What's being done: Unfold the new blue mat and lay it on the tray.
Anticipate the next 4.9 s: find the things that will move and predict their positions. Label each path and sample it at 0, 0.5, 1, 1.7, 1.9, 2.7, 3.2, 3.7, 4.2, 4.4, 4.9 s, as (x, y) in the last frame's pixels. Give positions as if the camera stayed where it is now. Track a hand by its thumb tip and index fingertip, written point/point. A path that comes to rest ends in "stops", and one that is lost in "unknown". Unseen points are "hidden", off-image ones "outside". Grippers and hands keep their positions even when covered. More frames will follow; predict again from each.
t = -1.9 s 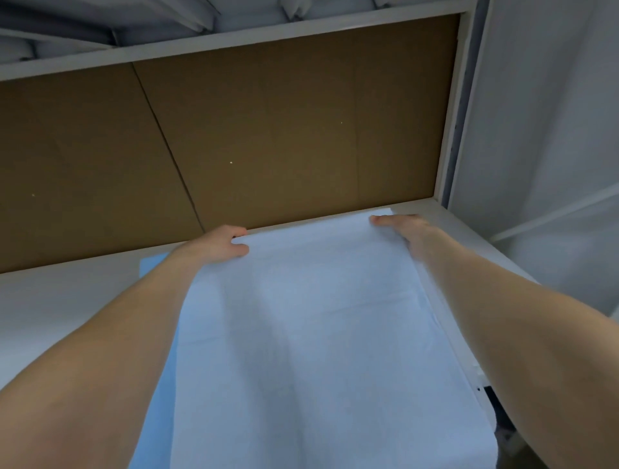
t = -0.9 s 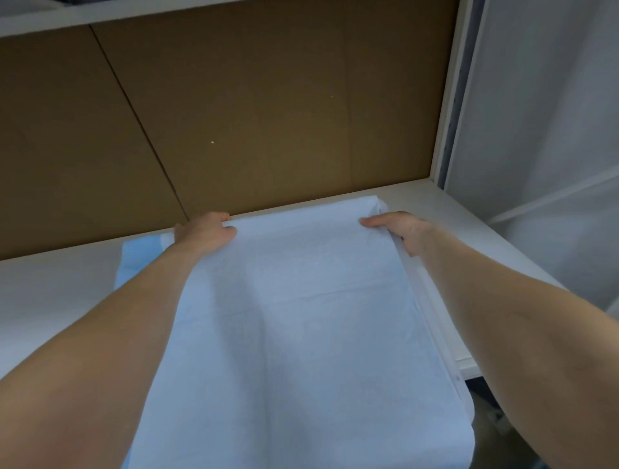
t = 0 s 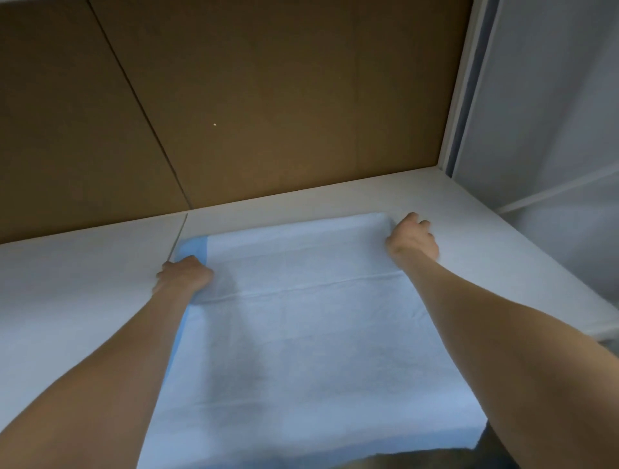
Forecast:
white mat with blue border: (309, 329) (302, 332) (311, 299) (317, 288) (320, 284) (326, 292) (329, 293) (325, 288) (321, 264) (318, 250) (316, 255)
left hand: (202, 275)/(189, 268) (187, 301)/(178, 299) (211, 263)/(208, 268) (233, 269)/(227, 262) (242, 278)/(236, 268) (288, 326)/(289, 322) (288, 323)/(283, 324) (278, 324)/(284, 307) (251, 287)/(265, 272) (246, 275)/(261, 260) (255, 291)/(267, 278)
right hand: (399, 239)/(411, 224) (413, 269)/(417, 259) (402, 239)/(405, 229) (406, 251)/(410, 235) (411, 261)/(413, 246) (456, 302)/(458, 278) (458, 299)/(457, 272) (379, 308)/(370, 291) (403, 275)/(379, 255) (403, 260)/(408, 236) (407, 258)/(403, 266)

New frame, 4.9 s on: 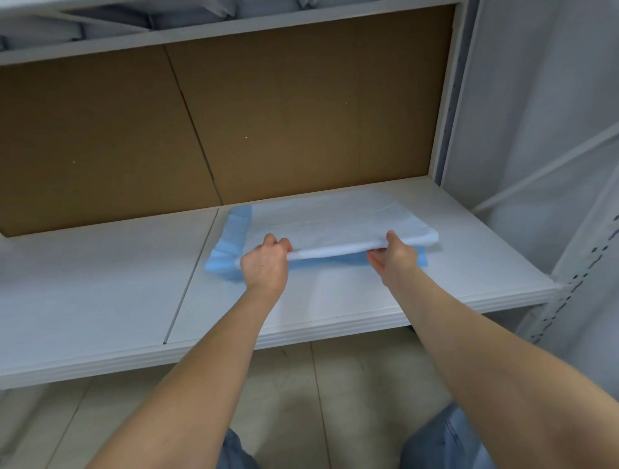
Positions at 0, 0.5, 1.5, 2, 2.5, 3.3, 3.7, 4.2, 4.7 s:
left hand: (276, 253)/(284, 245) (271, 241)/(277, 232) (255, 255)/(264, 245) (255, 252)/(262, 239) (253, 243)/(260, 232) (246, 252)/(260, 233) (257, 271)/(262, 250) (293, 251)/(304, 275) (282, 241)/(277, 242)
right hand: (386, 232)/(384, 240) (358, 244)/(370, 219) (397, 252)/(391, 228) (391, 247)/(394, 232) (389, 227)/(389, 217) (364, 235)/(388, 228) (370, 256)/(394, 240) (372, 251)/(393, 238) (412, 227)/(437, 231)

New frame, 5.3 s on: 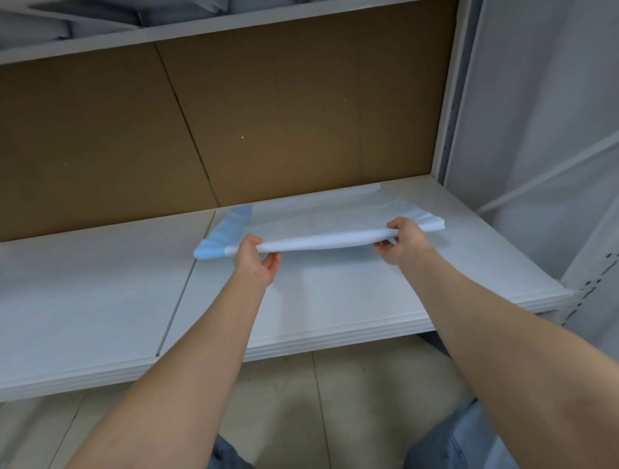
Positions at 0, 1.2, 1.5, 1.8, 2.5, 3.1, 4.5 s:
white mat with blue border: (317, 222) (319, 242) (318, 240) (320, 244) stops
left hand: (266, 239)/(265, 241) (278, 286)/(284, 276) (265, 278)/(274, 267) (263, 287)/(273, 276) (285, 279)/(277, 293) (281, 276)/(271, 267) (289, 265)/(271, 247)
right hand: (382, 227)/(385, 224) (378, 271)/(371, 265) (380, 265)/(367, 255) (382, 275)/(369, 260) (371, 266)/(384, 271) (382, 261)/(397, 253) (346, 251)/(364, 233)

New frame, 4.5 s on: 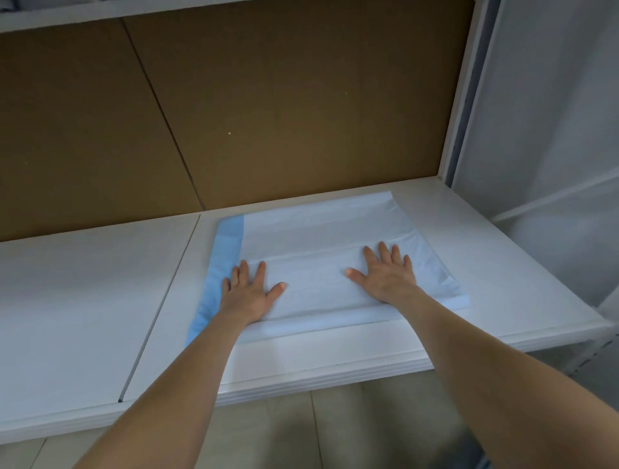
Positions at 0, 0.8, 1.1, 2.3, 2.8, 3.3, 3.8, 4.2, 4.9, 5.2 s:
left hand: (281, 283)/(261, 261) (276, 262)/(260, 247) (298, 250)/(287, 233) (288, 231)/(280, 218) (284, 230)/(270, 218) (280, 229)/(271, 217) (277, 229)/(262, 218) (299, 237)/(292, 221) (282, 260)/(270, 242) (279, 272)/(264, 255)
right hand: (347, 268)/(366, 245) (366, 238)/(390, 225) (327, 244)/(341, 223) (330, 222)/(339, 211) (354, 214)/(377, 203) (345, 217)/(362, 205) (333, 220)/(344, 208) (319, 232)/(332, 214) (351, 245)/(363, 226) (360, 261)/(367, 242)

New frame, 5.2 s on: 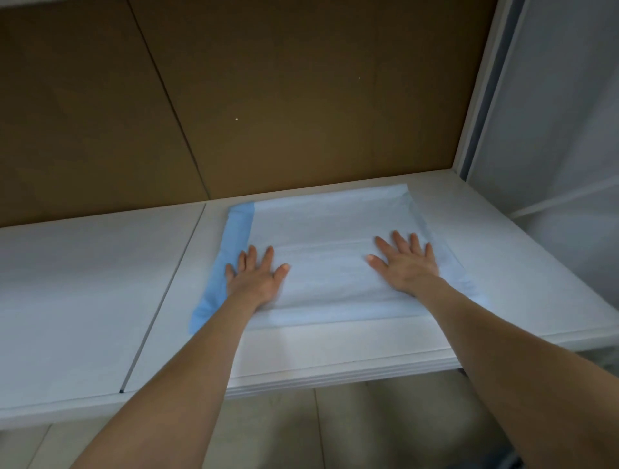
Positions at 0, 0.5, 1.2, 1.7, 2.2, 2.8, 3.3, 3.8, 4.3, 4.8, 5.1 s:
white mat with blue border: (329, 253) (329, 253) (331, 266) (334, 264) (330, 265) stops
left hand: (285, 264)/(269, 246) (310, 281)/(291, 255) (343, 309)/(341, 303) (256, 304)/(246, 311) (285, 297)/(269, 307) (301, 306)/(281, 317) (266, 298)/(247, 304) (288, 264)/(267, 238) (290, 268)/(270, 247) (288, 242)/(274, 224) (288, 243)/(274, 226)
right hand: (370, 254)/(377, 235) (360, 274)/(375, 246) (363, 297)/(364, 297) (429, 286)/(435, 285) (396, 277)/(406, 284) (417, 292)/(423, 299) (402, 277)/(421, 285) (344, 259)/(361, 226) (328, 268)/(342, 240) (318, 240)/(334, 216) (318, 241)/(332, 219)

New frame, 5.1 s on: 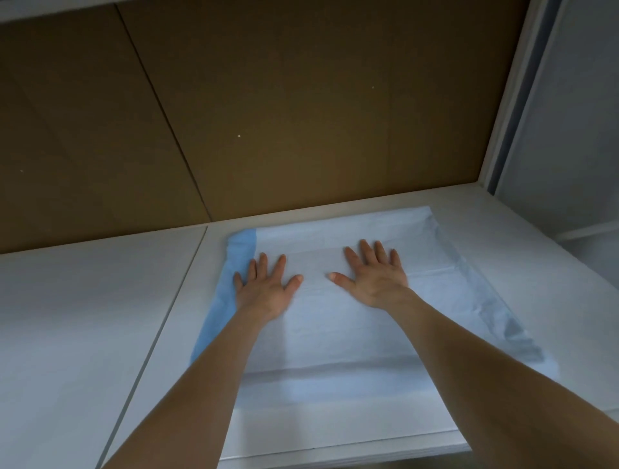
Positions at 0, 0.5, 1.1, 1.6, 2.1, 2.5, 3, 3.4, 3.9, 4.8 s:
left hand: (297, 274)/(281, 253) (315, 254)/(301, 234) (335, 248)/(317, 229) (358, 253)/(348, 234) (373, 252)/(369, 233) (398, 275)/(393, 251) (406, 289)/(399, 264) (407, 309)/(400, 279) (391, 306)/(385, 276) (291, 309)/(274, 277)
right hand: (331, 272)/(347, 244) (320, 260)/(339, 232) (342, 249)/(359, 222) (365, 248)/(378, 226) (385, 241)/(396, 225) (405, 267)/(410, 242) (410, 282)/(415, 256) (408, 304)/(410, 271) (401, 301)/(410, 268) (377, 304)/(393, 262)

